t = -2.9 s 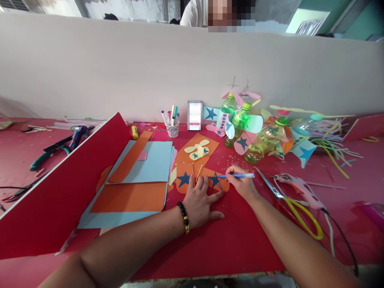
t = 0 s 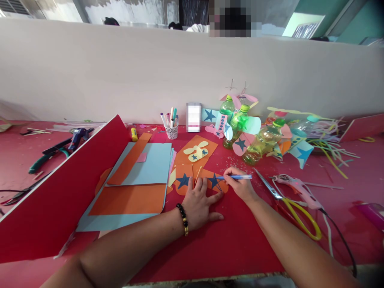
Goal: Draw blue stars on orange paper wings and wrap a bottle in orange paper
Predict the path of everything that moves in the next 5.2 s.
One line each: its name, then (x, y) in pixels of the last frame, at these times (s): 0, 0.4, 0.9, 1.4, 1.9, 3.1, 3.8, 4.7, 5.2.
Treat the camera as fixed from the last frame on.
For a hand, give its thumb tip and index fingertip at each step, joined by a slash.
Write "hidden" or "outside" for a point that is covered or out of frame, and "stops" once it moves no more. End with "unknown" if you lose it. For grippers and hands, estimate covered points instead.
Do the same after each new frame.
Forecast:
right hand: (225, 175)/(226, 179) (225, 175)/(226, 179) (225, 175)/(225, 179) (225, 174)/(225, 177) (225, 173)/(225, 176) (226, 173)/(226, 176) (227, 175)/(227, 179) (230, 170)/(229, 171) (230, 171)/(226, 166)

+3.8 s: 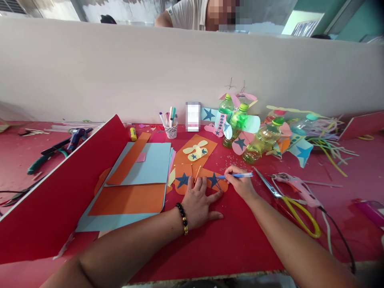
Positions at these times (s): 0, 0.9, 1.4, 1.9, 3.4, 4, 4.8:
right hand: (226, 174)/(227, 177) (230, 169)/(228, 170) (229, 170)/(225, 165) (227, 170)/(225, 166) (225, 175)/(225, 178) (225, 172)/(225, 174) (225, 174)/(226, 178)

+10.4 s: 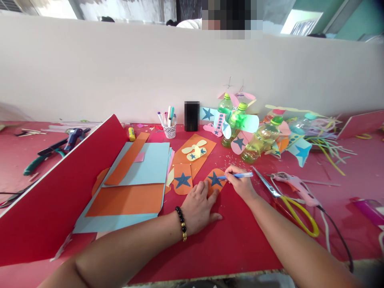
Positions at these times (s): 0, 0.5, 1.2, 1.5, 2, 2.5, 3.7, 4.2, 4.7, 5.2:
orange paper wing with blue star: (214, 183) (213, 184) (213, 184) (215, 185) (222, 193) (218, 192) stops
left hand: (224, 218)/(217, 190) (224, 218)/(218, 190) (223, 217)/(218, 190) (226, 219)/(221, 192) (224, 216)/(224, 193) (226, 223)/(225, 196) stops
right hand: (226, 173)/(227, 178) (225, 174)/(226, 178) (230, 168)/(229, 171) (230, 165)/(228, 166) (229, 167)/(224, 166) (226, 172)/(226, 175) (223, 177)/(224, 181) stops

